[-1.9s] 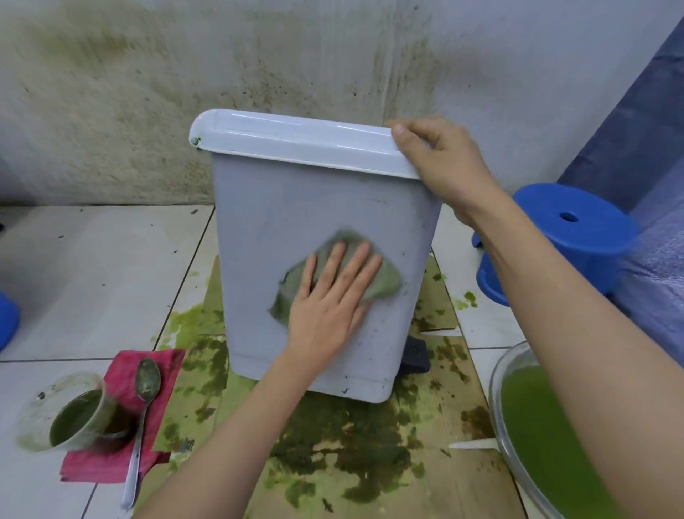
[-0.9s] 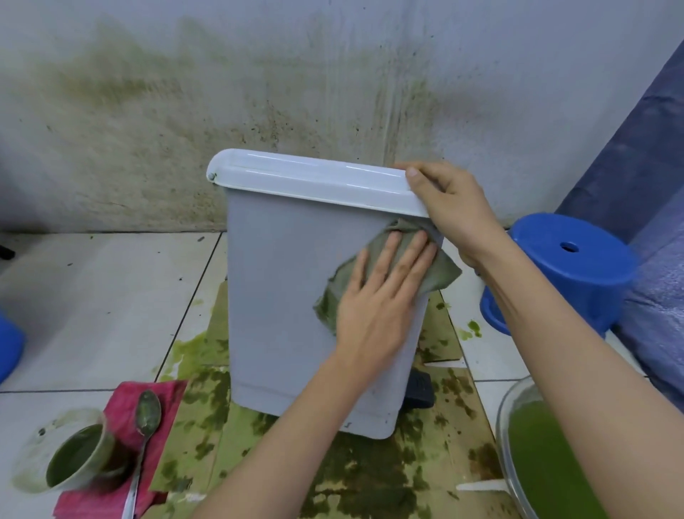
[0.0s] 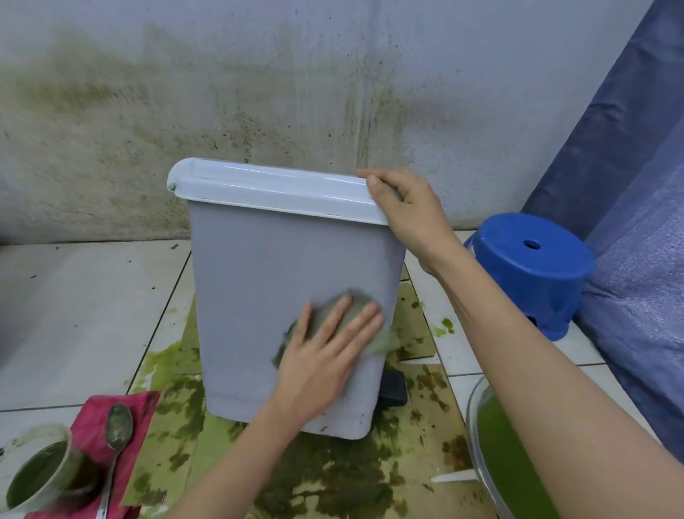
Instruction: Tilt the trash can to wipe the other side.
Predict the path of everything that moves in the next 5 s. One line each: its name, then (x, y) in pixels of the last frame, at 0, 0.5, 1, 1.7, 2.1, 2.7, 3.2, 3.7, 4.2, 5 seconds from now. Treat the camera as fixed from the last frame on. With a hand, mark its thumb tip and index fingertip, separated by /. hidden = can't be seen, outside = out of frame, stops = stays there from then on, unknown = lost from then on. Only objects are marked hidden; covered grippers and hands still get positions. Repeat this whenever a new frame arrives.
gray pedal trash can with white lid: (292, 294) (293, 294) (296, 290) (300, 296) (297, 293) (292, 288) (290, 279) stops
green cleaning cloth: (337, 330) (339, 368) (348, 284) (341, 351) (347, 330) (327, 340) (318, 352) (337, 453) (339, 466) (274, 432)
left hand: (346, 343)/(374, 307) (355, 385)/(387, 353) (362, 298)/(395, 269) (347, 364)/(391, 339) (375, 347)/(395, 313) (352, 351)/(357, 312) (319, 356)/(333, 322) (335, 460)/(367, 429) (349, 461)/(376, 435) (277, 429)/(268, 404)
right hand: (371, 174)/(357, 169) (372, 175)/(358, 172) (383, 147)/(360, 179) (429, 138)/(362, 182) (422, 151)/(361, 179) (350, 201)/(361, 177) (350, 192)/(363, 170) stops

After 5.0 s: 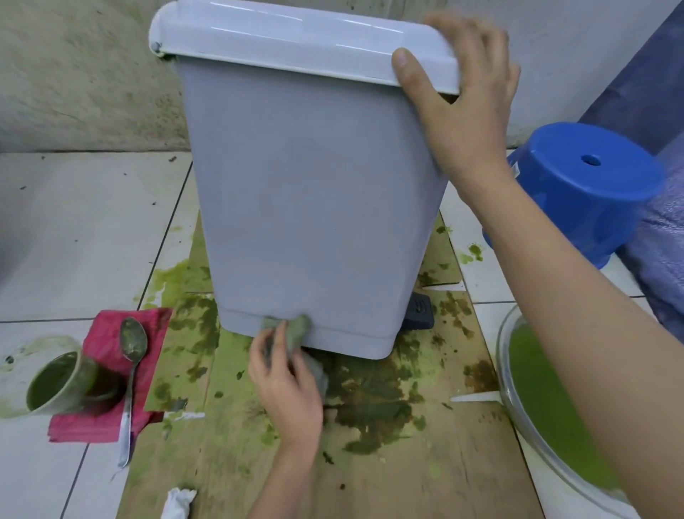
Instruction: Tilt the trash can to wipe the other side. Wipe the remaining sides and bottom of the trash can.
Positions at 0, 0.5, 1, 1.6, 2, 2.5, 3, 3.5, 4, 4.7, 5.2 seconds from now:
gray pedal trash can with white lid: (313, 180) (314, 179) (318, 180) (317, 183) (318, 184) (316, 178) (315, 181) (314, 189) (308, 204) (270, 260) (255, 278)
green cleaning cloth: (293, 351) (287, 358) (271, 346) (233, 278) (294, 267) (374, 261) (310, 173) (269, 205) (262, 215) (112, 151) (310, 193)
left hand: (296, 348)/(286, 324) (287, 350)/(266, 328) (271, 337)/(252, 313) (240, 274)/(214, 255) (337, 272)/(306, 231) (407, 284)/(432, 250) (336, 191)/(337, 148) (292, 223)/(296, 180) (292, 216)/(260, 175) (160, 139)/(127, 57) outside
right hand: (402, 53)/(421, 24) (403, 49)/(421, 20) (405, 44)/(419, 21) (404, 48)/(421, 21) (405, 45)/(425, 19) (405, 36)/(420, 20) (405, 44)/(421, 22) (407, 44)/(423, 18) (433, 53)/(431, 35) (409, 203)/(410, 154) (444, 100)/(450, 9)

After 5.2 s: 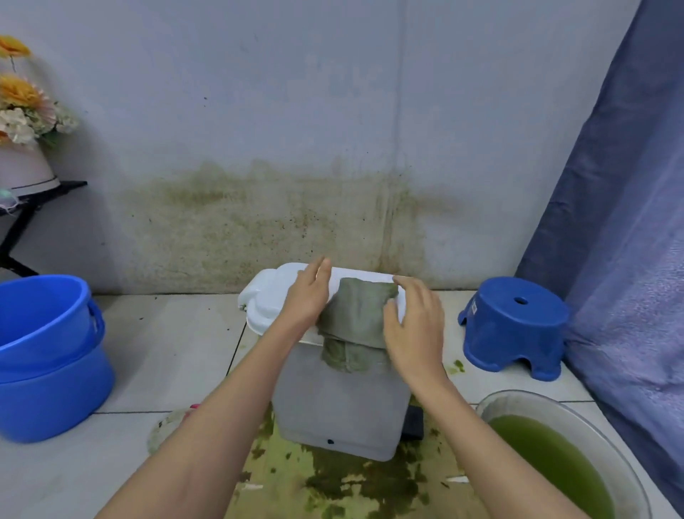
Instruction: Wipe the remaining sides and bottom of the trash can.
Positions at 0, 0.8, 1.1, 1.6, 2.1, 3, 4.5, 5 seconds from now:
gray pedal trash can with white lid: (337, 353) (343, 350) (342, 352) (347, 339) (347, 331) (344, 348) stops
green cleaning cloth: (358, 323) (413, 337) (416, 338) (402, 374) (398, 352) (411, 343) (393, 364) (390, 366)
left hand: (327, 259)/(322, 255) (335, 295)/(326, 282) (335, 298)/(324, 282) (337, 273)/(329, 265) (340, 268)/(338, 264) (333, 298)/(327, 287) stops
right hand: (393, 300)/(393, 278) (419, 309)/(424, 289) (429, 305)/(430, 289) (420, 365)/(420, 353) (425, 326)/(421, 317) (398, 348)/(397, 336) (380, 344)/(419, 343) (374, 348)/(432, 343)

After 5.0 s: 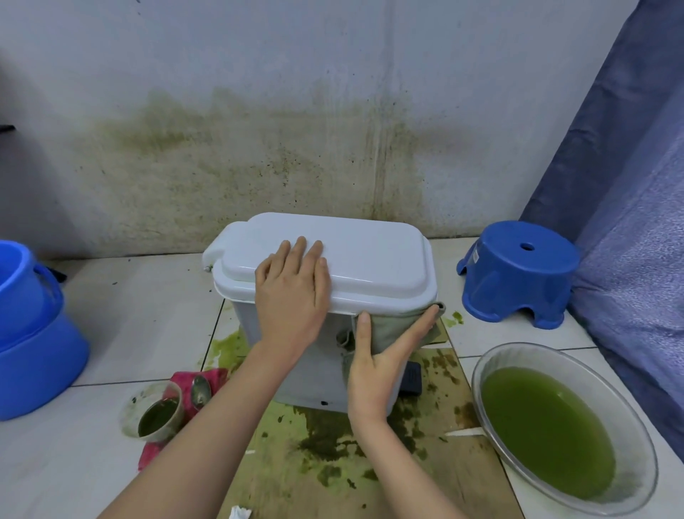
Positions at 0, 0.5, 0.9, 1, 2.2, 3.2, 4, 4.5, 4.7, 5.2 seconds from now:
gray pedal trash can with white lid: (326, 310) (327, 310) (331, 308) (330, 308) (317, 316) (315, 341) (326, 334) (324, 343) (315, 347) (332, 336)
green cleaning cloth: (385, 334) (420, 326) (396, 371) (400, 362) (301, 284) (314, 304) (333, 301) (341, 303) (355, 285) (344, 251)
left hand: (316, 259)/(312, 242) (315, 261)/(312, 249) (316, 260)/(313, 249) (317, 261)/(314, 250) (234, 246)/(219, 229) (229, 279)/(217, 266) (337, 236)/(301, 215) (336, 252)/(310, 263) (318, 243)/(295, 240) (286, 260)/(266, 256)
right hand: (364, 314)/(435, 305) (438, 264)/(430, 253) (415, 322)/(399, 325) (427, 317)/(410, 319) (279, 303)/(291, 261) (282, 303)/(299, 266) (334, 306)/(429, 316) (337, 302)/(415, 301) (357, 284)/(428, 270) (360, 247)/(393, 225)

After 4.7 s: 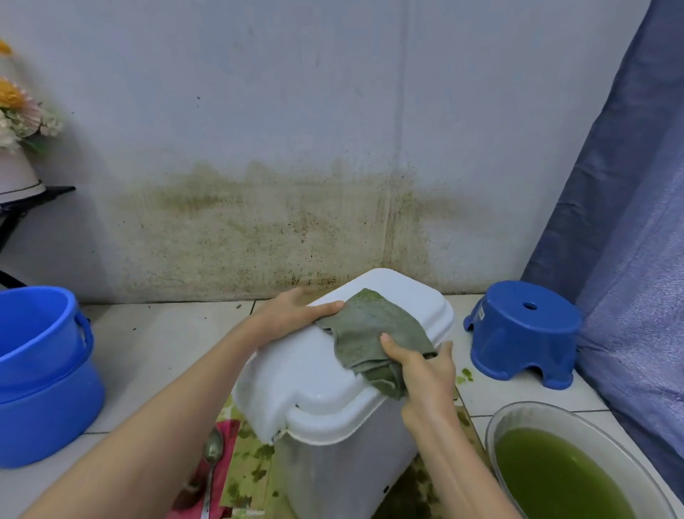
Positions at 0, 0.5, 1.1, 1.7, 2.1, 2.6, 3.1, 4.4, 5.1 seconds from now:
gray pedal trash can with white lid: (344, 394) (357, 384) (370, 393) (371, 386) (364, 386) (364, 411) (356, 381) (374, 370) (363, 386)
green cleaning cloth: (376, 338) (364, 307) (394, 354) (402, 382) (383, 365) (368, 411) (353, 365) (410, 367) (341, 347)
left hand: (345, 300)/(320, 295) (316, 314)/(296, 309) (320, 308)/(325, 321) (324, 328)/(325, 307) (308, 332)/(326, 314) (296, 331)/(305, 325) (338, 304)/(319, 296) (417, 373)/(390, 328) (328, 332)/(314, 327)
right hand: (379, 337)/(441, 327) (379, 304)/(407, 284) (366, 371)/(355, 347) (355, 374)/(357, 343) (310, 356)/(307, 331) (343, 353)/(358, 298) (376, 307)/(381, 298) (409, 321)/(407, 310) (400, 332)/(413, 321)

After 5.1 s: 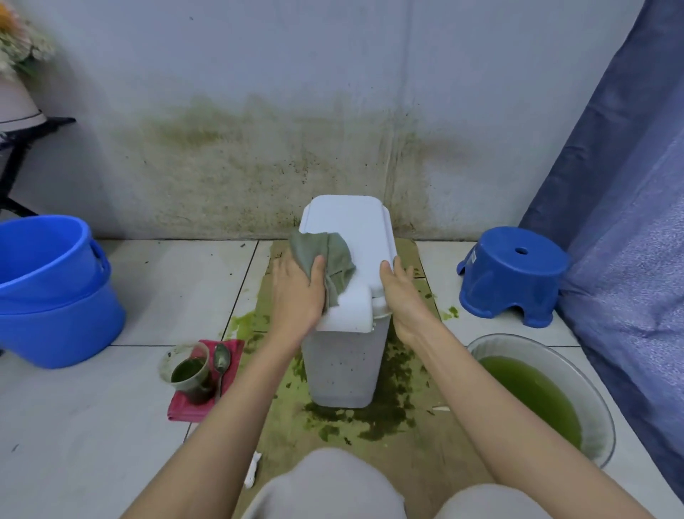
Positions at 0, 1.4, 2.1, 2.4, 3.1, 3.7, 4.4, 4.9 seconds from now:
gray pedal trash can with white lid: (345, 300) (335, 267) (333, 248) stops
green cleaning cloth: (324, 262) (331, 250) (347, 256) (348, 241) (339, 255) (338, 232) (320, 235) (319, 282)
left hand: (316, 254)/(305, 252) (341, 270)/(324, 238) (361, 270)/(350, 238) (360, 261)/(348, 227) (347, 244)/(333, 241) (355, 249)/(344, 218) (325, 235)/(301, 210) (324, 276)/(300, 255)
right hand: (382, 258)/(397, 251) (370, 189)/(361, 189) (348, 166)/(347, 165) (347, 170)/(347, 169) (348, 170)/(348, 170) (352, 176)/(351, 173) (353, 170)/(348, 167) (361, 170)/(351, 169)

